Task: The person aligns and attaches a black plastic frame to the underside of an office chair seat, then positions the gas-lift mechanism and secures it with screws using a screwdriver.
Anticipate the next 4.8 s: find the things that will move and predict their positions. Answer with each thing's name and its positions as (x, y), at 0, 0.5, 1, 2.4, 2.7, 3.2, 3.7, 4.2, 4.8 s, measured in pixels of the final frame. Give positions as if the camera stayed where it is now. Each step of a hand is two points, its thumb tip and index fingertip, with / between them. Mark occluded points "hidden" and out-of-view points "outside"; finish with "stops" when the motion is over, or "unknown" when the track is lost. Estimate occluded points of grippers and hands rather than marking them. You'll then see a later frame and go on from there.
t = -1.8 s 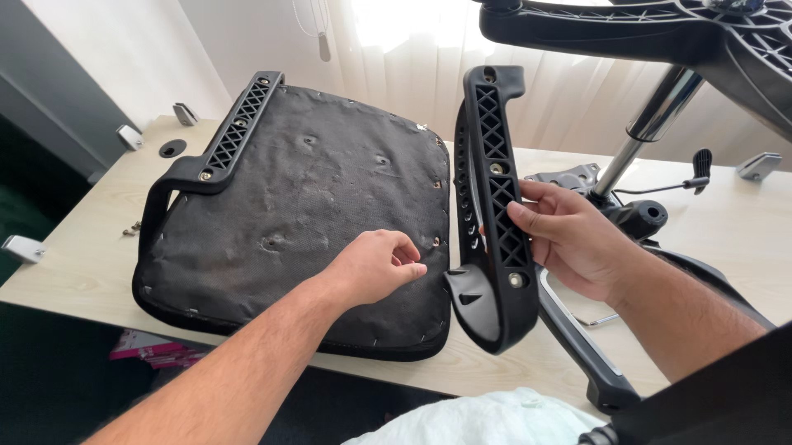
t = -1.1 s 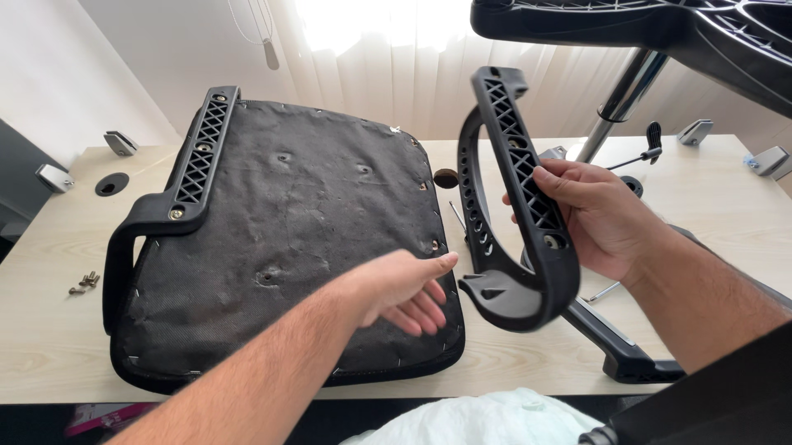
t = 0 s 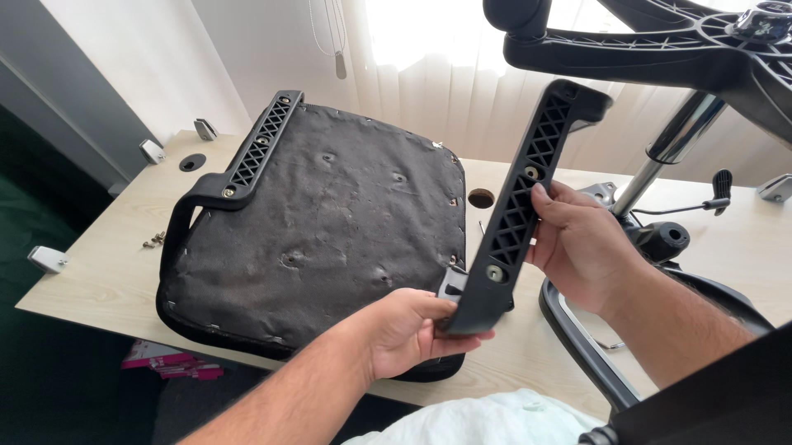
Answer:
black plastic loop armrest: (520, 210) (526, 217) (531, 228) (551, 220) (558, 211) (510, 212) (514, 217) (528, 223) (534, 221)
left hand: (461, 302)/(483, 312) (528, 318)/(524, 349) (463, 311)/(459, 328) (382, 246)/(374, 234) (290, 185)/(274, 166) (225, 181)/(197, 163) (211, 203)/(195, 162) (206, 202)/(191, 166) (201, 204)/(185, 171)
right hand: (535, 183)/(511, 188) (564, 184)/(536, 186) (563, 195)/(534, 196) (525, 163)/(527, 174) (498, 171)/(523, 168) (439, 191)/(467, 176) (431, 230)/(454, 211) (445, 234)/(472, 219) (448, 217)/(469, 209)

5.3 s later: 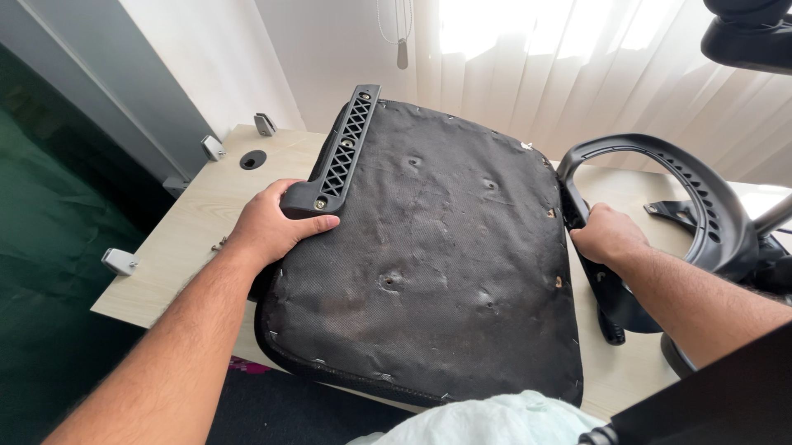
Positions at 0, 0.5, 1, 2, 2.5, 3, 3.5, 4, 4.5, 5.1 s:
black chair seat with attached armrest: (418, 245) (423, 240) (423, 239) (423, 242) (423, 244) (417, 238) (422, 261) (381, 267) (375, 308) (381, 307)
black plastic loop armrest: (653, 225) (651, 222) (652, 218) (650, 217) (564, 200) stops
left hand: (335, 226)/(307, 189) (337, 216)/(306, 193) (319, 193)/(307, 215) (315, 199)/(300, 221) (318, 201)/(312, 220) (334, 152)/(346, 169) (330, 200)/(342, 206) (284, 243)/(291, 245) (271, 343)/(277, 335) (321, 388)/(331, 388)
right hand: (574, 234)/(594, 225) (576, 246)/(592, 243) (576, 246)/(591, 242) (569, 269)/(580, 237) (517, 281)/(531, 251) (486, 287)/(513, 259) (486, 291)/(515, 269) (501, 305)/(509, 327) (492, 298)/(505, 300) (485, 276)/(506, 276)

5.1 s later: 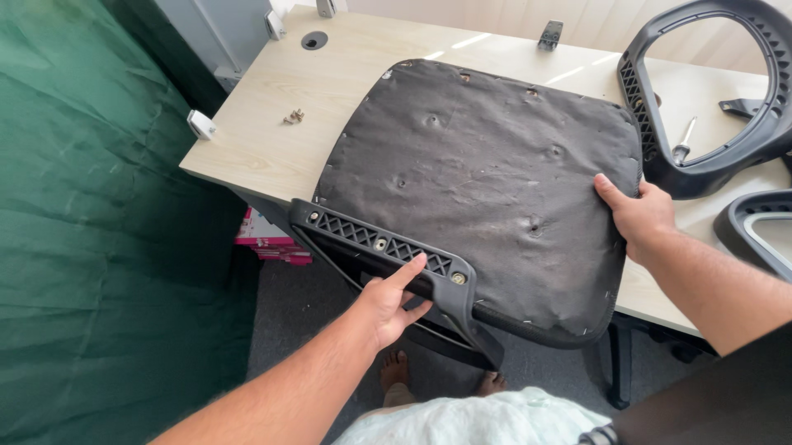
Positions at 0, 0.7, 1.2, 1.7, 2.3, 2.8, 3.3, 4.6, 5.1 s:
black chair seat with attached armrest: (476, 198) (457, 173) (453, 174) (455, 174) (460, 170) (457, 167) (447, 170) (492, 156) (492, 156)
black plastic loop armrest: (708, 96) (708, 96) (708, 96) (708, 96) (708, 96) (708, 96) (708, 96) (708, 96) (765, 88)
left hand: (420, 261)/(422, 266) (428, 247)/(428, 270) (430, 244)/(432, 263) (352, 213)/(334, 221) (366, 202)/(339, 160) (347, 200)/(340, 161) (352, 195)/(343, 156) (461, 183)/(456, 156) (486, 199)/(483, 166)
right hand: (597, 178)/(613, 184) (554, 179)/(601, 152) (526, 199)/(545, 166) (526, 199)/(542, 166) (524, 199)/(543, 167) (531, 204)/(552, 170) (526, 208)/(547, 174) (700, 157)/(753, 134) (669, 170)/(690, 172)

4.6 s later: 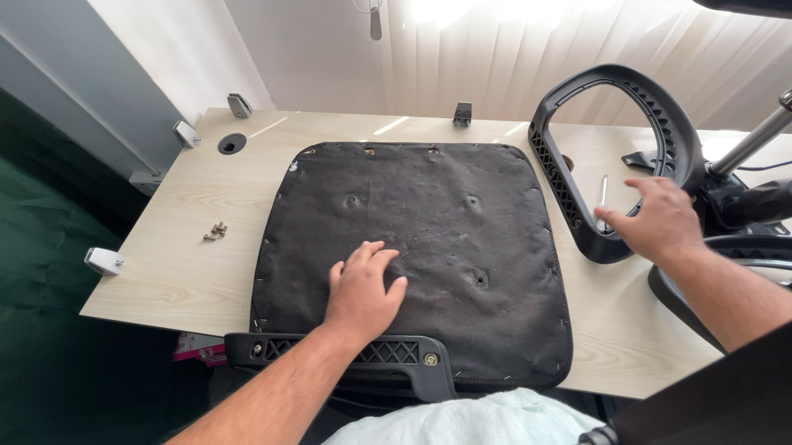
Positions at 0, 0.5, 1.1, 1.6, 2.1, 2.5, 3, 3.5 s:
black plastic loop armrest: (613, 158) (629, 143) (625, 150) (666, 169) (680, 248) (789, 308) (791, 311) (770, 308)
left hand: (402, 280)/(391, 252) (428, 289)/(418, 256) (428, 286)/(419, 253) (463, 250)/(451, 219) (595, 186)/(578, 204) (690, 298)/(667, 313) (696, 329)/(687, 343) (672, 325)/(675, 345)
right hand: (601, 209)/(634, 182) (581, 220)/(599, 217) (592, 219)/(610, 217) (666, 269)/(686, 261) (783, 411)/outside outside outside outside

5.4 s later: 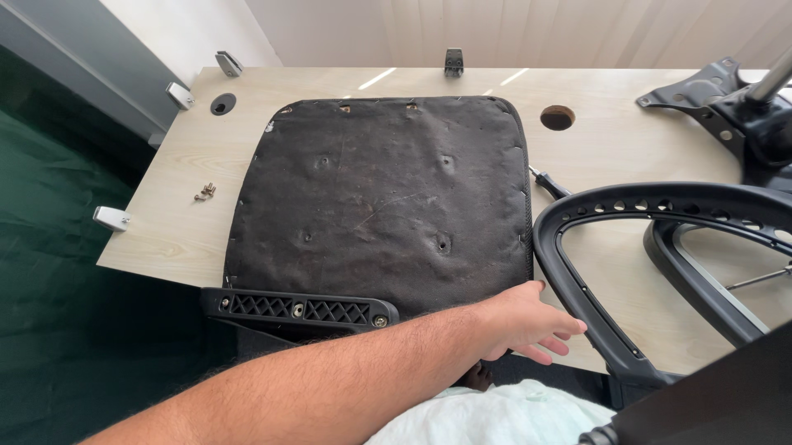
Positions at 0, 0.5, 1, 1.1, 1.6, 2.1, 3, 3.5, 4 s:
wheeled chair base with gas lift and mounting plate: (761, 93) (668, 37) outside outside (351, 29) (312, 59) (201, 92) (208, 98) (208, 79)
left hand: (577, 330)/(533, 290) (538, 299)/(526, 290) (370, 275)/(359, 214) (339, 287)/(322, 212) (260, 281)/(247, 221) (257, 274)/(251, 223) outside outside outside

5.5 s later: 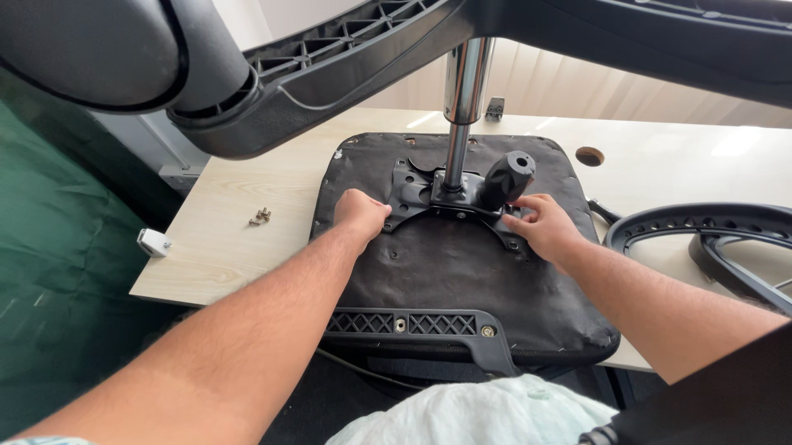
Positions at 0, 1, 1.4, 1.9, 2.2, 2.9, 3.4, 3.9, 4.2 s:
wheeled chair base with gas lift and mounting plate: (467, 84) (458, 92) (457, 87) (461, 87) (466, 84) (474, 92) (479, 97) stops
left hand: (389, 211)/(381, 213) (430, 178)/(398, 147) (431, 88)/(419, 68) (455, 73)/(442, 76) (438, 55)/(435, 52) (364, 237)/(383, 221) (361, 235)/(382, 229) (362, 233)/(382, 236) (377, 232)/(383, 232)
right hand: (502, 221)/(510, 207) (491, 210)/(501, 198) (490, 206)/(500, 198) (491, 208)/(502, 200) (490, 207)/(502, 199) (492, 201)/(511, 175) (494, 204)/(512, 176) stops

